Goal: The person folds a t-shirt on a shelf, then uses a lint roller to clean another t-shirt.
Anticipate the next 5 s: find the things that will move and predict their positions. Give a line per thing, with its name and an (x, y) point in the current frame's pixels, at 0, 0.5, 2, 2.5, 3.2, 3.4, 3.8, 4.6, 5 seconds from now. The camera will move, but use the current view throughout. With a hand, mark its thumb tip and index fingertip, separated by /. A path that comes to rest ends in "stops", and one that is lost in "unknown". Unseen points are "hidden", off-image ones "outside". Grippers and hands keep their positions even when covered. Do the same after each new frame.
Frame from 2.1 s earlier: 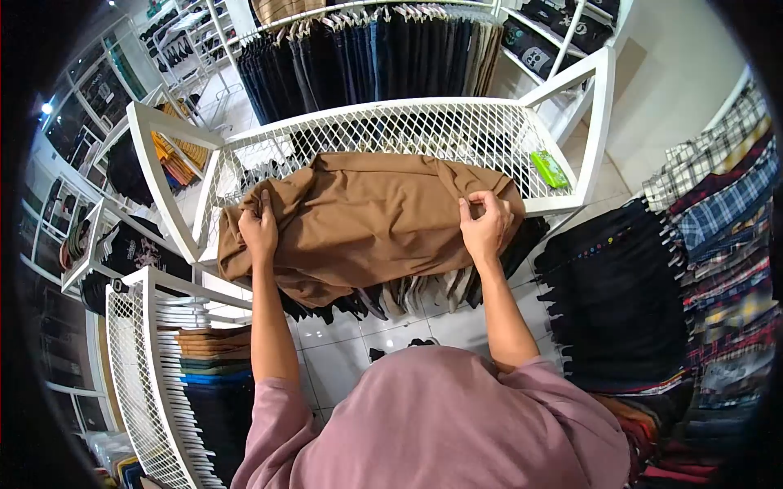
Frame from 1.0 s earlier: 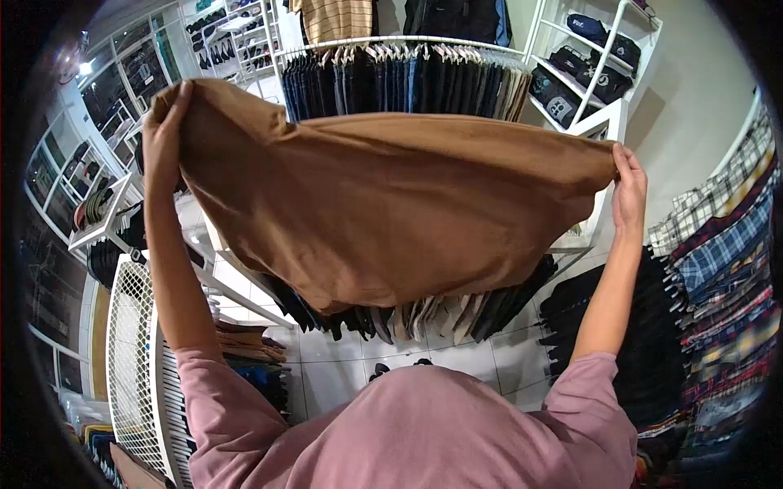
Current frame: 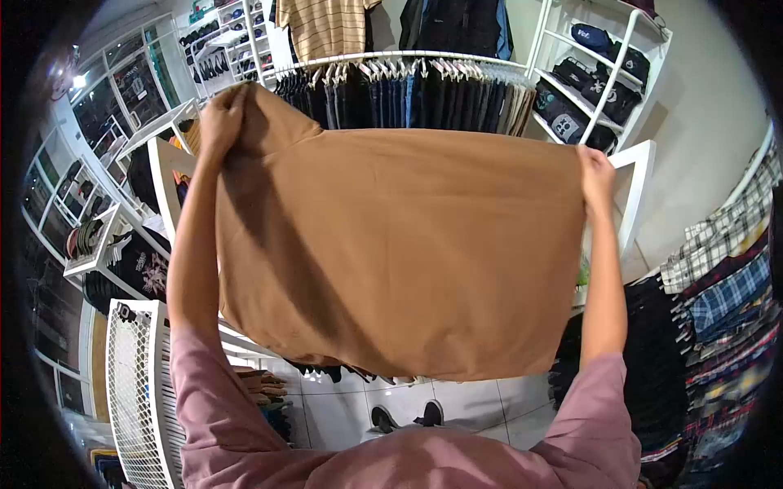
brown t-shirt with neon yellow print: (398, 251) (396, 271) (383, 273) (363, 286) (360, 289) (348, 289) (349, 297) (327, 306) (326, 305)
left hand: (245, 88)/(241, 83) (251, 194)/(257, 191) (225, 192)/(224, 188) (271, 295)/(258, 287) (247, 263)/(247, 257) (240, 320)/(218, 321) (252, 329)/(258, 326) (255, 341)/(253, 334) (248, 335)/(241, 321)
right hand: (581, 146)/(577, 151) (542, 209)/(550, 202) (531, 192)/(539, 192) (348, 302)/(346, 280) (332, 225)/(342, 217) (353, 317)/(355, 299) (357, 332)/(357, 312) (225, 309)/(227, 296) (226, 309)/(234, 295)

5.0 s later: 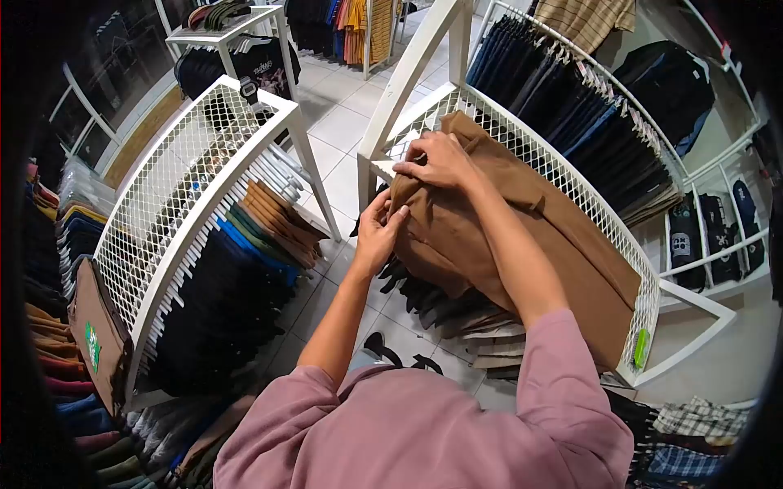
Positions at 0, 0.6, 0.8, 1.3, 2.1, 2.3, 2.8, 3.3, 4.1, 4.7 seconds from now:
brown t-shirt with neon yellow print: (508, 238) (509, 237) (509, 235) (512, 237) (512, 247) (512, 251) (536, 277) (570, 310) (573, 260) (529, 230)
left hand: (407, 207)/(404, 189) (412, 200)/(408, 183) (411, 198)/(407, 183) (406, 195)/(400, 199) (386, 206)/(386, 211) (414, 272)/(412, 260) (414, 324)/(418, 305) (416, 267)/(447, 279) (539, 132)/(529, 139) (401, 178)/(391, 181)
right hand: (399, 167)/(411, 161) (427, 160)/(417, 164) (434, 165)/(413, 165) (433, 172)/(426, 167) (448, 198)/(459, 172) (474, 252)/(480, 234) (508, 333)/(530, 312) (585, 383)/(594, 374) (633, 309)/(648, 307) (524, 172)/(544, 174)

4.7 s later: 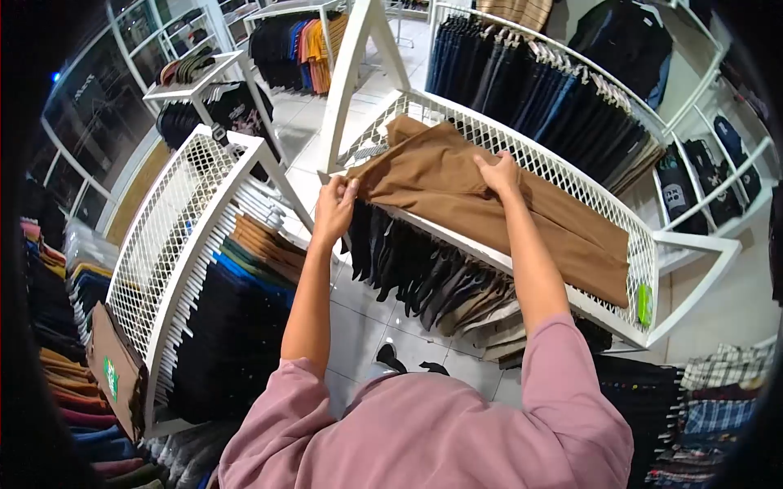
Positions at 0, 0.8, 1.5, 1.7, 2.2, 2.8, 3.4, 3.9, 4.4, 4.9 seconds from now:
brown t-shirt with neon yellow print: (489, 208) (492, 206) (540, 229) (534, 227) (511, 207) (437, 167) (425, 173) (545, 70) (497, 220) (480, 230)
left hand: (356, 184)/(349, 189) (373, 178)/(354, 169) (607, 314)/(610, 302) (616, 310)/(617, 300) (568, 222)/(564, 227) (355, 164)/(355, 172) (358, 169)/(342, 177) (466, 61)/(463, 20) (443, 280)/(417, 251) (395, 240)/(415, 234)
right hand: (474, 154)/(498, 152) (492, 226)/(498, 199) (630, 243)/(631, 235) (623, 231)/(626, 231) (631, 173)/(618, 166) (429, 86)/(432, 88) (417, 105)/(421, 102) (624, 75)/(637, 59) (549, 280)/(549, 270) (476, 311)/(479, 299)

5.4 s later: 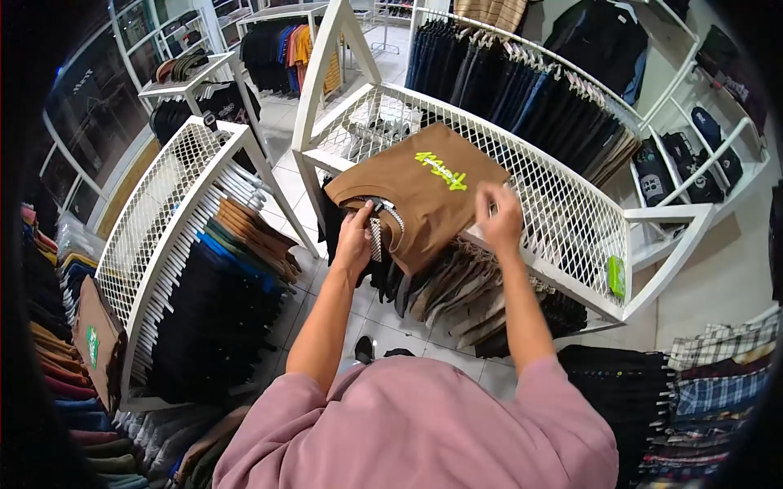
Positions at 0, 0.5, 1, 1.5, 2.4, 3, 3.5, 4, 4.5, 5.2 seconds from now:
brown t-shirt with neon yellow print: (418, 193) (426, 183) (468, 186) (467, 192) (434, 274) (285, 307) (116, 353) (100, 343) stops
left hand: (369, 207)/(372, 204) (382, 180)/(360, 160) (436, 111)/(423, 81) (470, 242)/(461, 247) (388, 258)/(389, 246) (248, 338)/(244, 307) (88, 374)/(90, 360) (77, 357)/(89, 357) (94, 375)/(92, 376) (86, 368)/(83, 374)
right hand: (481, 195)/(482, 192) (513, 170)/(514, 165) (493, 257)/(508, 245) (538, 219)/(547, 225) (482, 284)/(472, 273) (316, 289)/(311, 276) (96, 310)/(102, 307) (84, 303)/(94, 302) (95, 318)/(98, 297) (88, 318)/(98, 295)

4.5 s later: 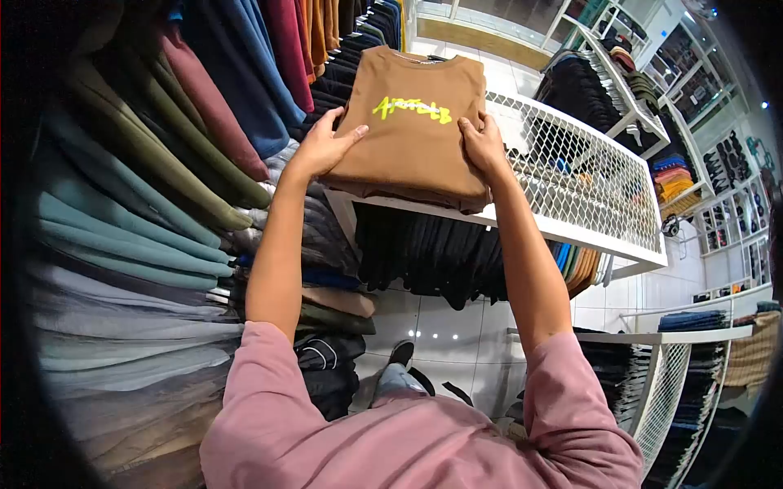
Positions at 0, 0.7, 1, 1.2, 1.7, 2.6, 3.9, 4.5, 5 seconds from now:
left hand: (361, 124)/(343, 108) (366, 106)/(336, 88) (355, 128)/(332, 110) (383, 86)/(376, 68) (416, 78)/(401, 60) (387, 165)/(381, 135) (543, 404)/(540, 387) (586, 307)/(588, 296) (578, 283)/(591, 269)
right hand: (461, 119)/(479, 113) (471, 116)/(494, 121) (489, 152)/(508, 137) (457, 102)/(473, 84) (427, 76)/(455, 68) (449, 181)/(461, 152) (566, 394)/(572, 385) (590, 294)/(593, 286) (589, 267)/(594, 264)

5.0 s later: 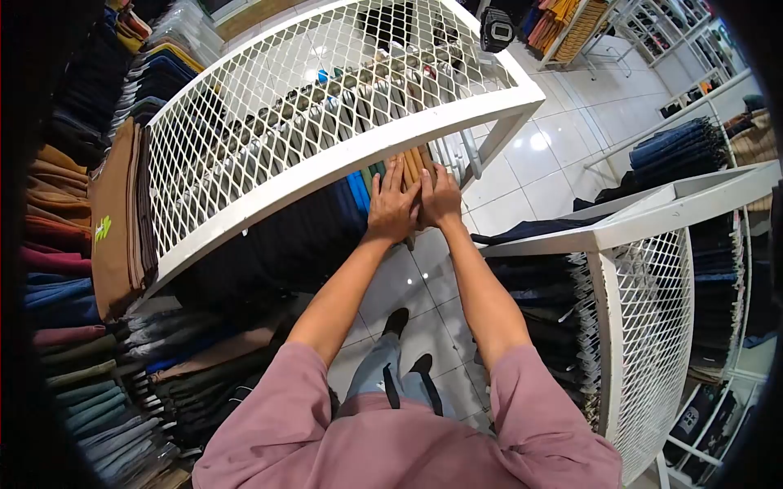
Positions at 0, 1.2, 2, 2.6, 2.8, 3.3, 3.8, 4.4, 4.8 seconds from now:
brown t-shirt on white hanger: (426, 177) (494, 350) (560, 454) (532, 440) (521, 429) (497, 412) (535, 412) (512, 423) (500, 423)
green lint roller: outside outside outside outside (595, 488) outside (494, 444) outside outside
left hand: (416, 206)/(421, 177) (514, 342)/(539, 331) outside/(621, 485) outside/(602, 486) outside/(590, 476) (563, 463)/(545, 453) outside/(574, 474) outside outside
right hand: (422, 173)/(435, 161) (531, 412)/(544, 418) outside outside outside outside (477, 455)/(514, 464) outside outside

